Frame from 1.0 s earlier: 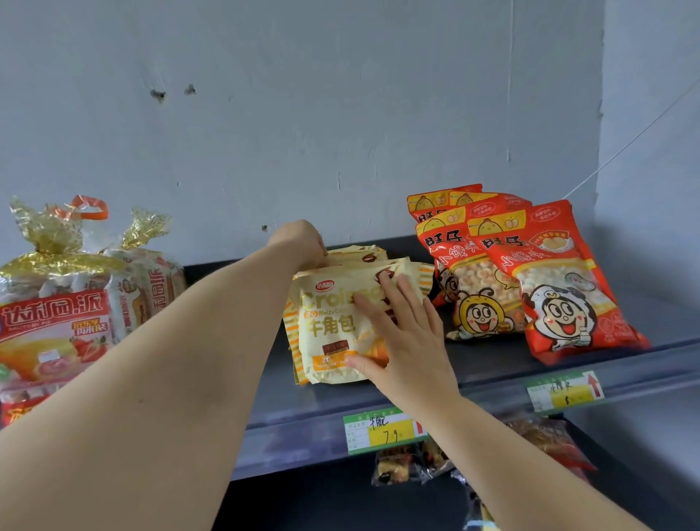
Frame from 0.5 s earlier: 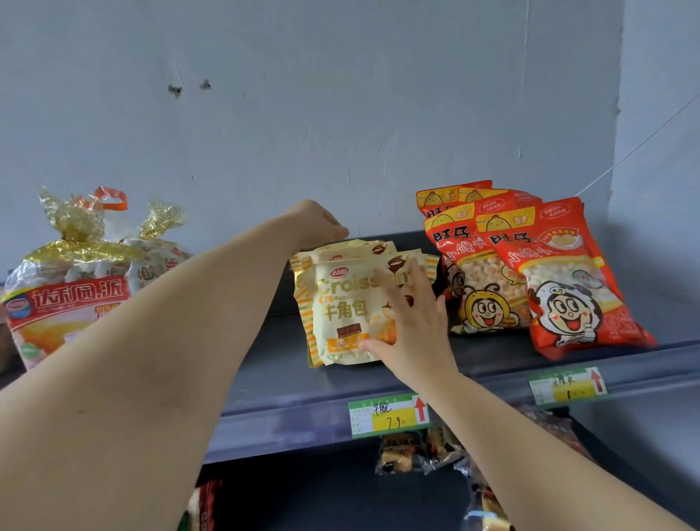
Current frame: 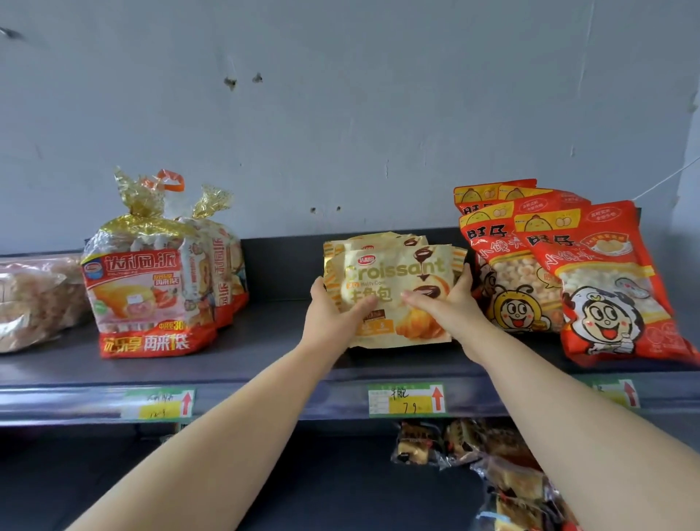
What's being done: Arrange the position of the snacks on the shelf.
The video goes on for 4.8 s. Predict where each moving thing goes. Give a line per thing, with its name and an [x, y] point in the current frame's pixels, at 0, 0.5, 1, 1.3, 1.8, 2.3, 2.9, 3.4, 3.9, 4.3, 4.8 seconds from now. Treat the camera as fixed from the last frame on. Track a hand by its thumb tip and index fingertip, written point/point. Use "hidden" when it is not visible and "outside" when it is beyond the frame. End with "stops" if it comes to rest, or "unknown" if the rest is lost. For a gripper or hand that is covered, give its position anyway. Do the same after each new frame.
stack of yellow croissant bags: [394, 293] [374, 293] [374, 294] [372, 293] [371, 299] stops
stack of red Want Want snack bags: [569, 276] [569, 276] [569, 276] [569, 276] [569, 276] [569, 276] [569, 276] [583, 276] [565, 257] [549, 265] [547, 276]
left hand: [375, 296]/[339, 283] [357, 289]/[321, 278] [348, 289]/[289, 256] [345, 294]/[293, 251] [346, 294]/[293, 252] [330, 316]/[324, 293] [514, 316]/[503, 296] [603, 292]/[573, 312] [573, 289]/[528, 273] [555, 293]/[470, 274] [562, 305]/[534, 290]
right hand: [400, 293]/[463, 262] [399, 298]/[418, 272] [400, 309]/[437, 245] [402, 306]/[422, 254] [408, 311]/[432, 257] [429, 338]/[432, 307] [607, 334]/[600, 314] [650, 294]/[686, 286] [585, 291]/[620, 276] [568, 290]/[592, 269] [572, 295]/[577, 281]

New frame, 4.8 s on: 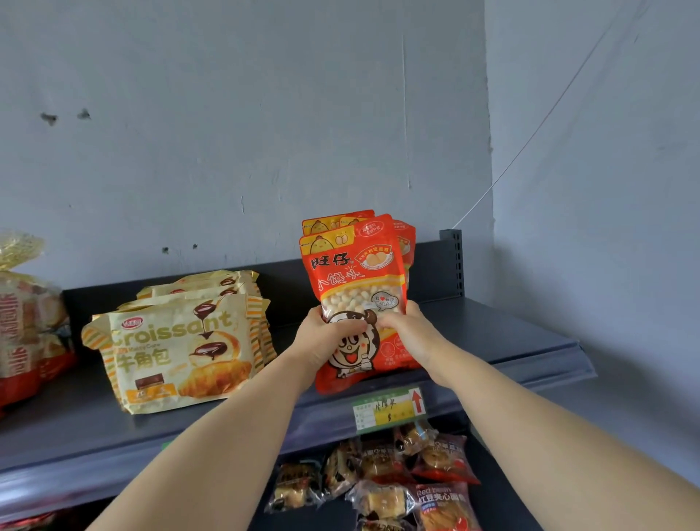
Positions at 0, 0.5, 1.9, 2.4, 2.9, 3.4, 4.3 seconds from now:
stack of red Want Want snack bags: [359, 300] [374, 288] [380, 281] [379, 281] [372, 282] [373, 286] [366, 279]
left hand: [366, 326]/[347, 315] [389, 319]/[360, 292] [320, 241]/[326, 258] [336, 269]/[331, 257] [330, 272]/[335, 272] [323, 260]/[332, 276] [383, 346]/[332, 296]
right hand: [373, 316]/[389, 301] [393, 317]/[400, 292] [367, 325]/[400, 266] [362, 316]/[402, 264] [362, 316]/[395, 265] [389, 292]/[416, 261] [384, 308]/[400, 261]

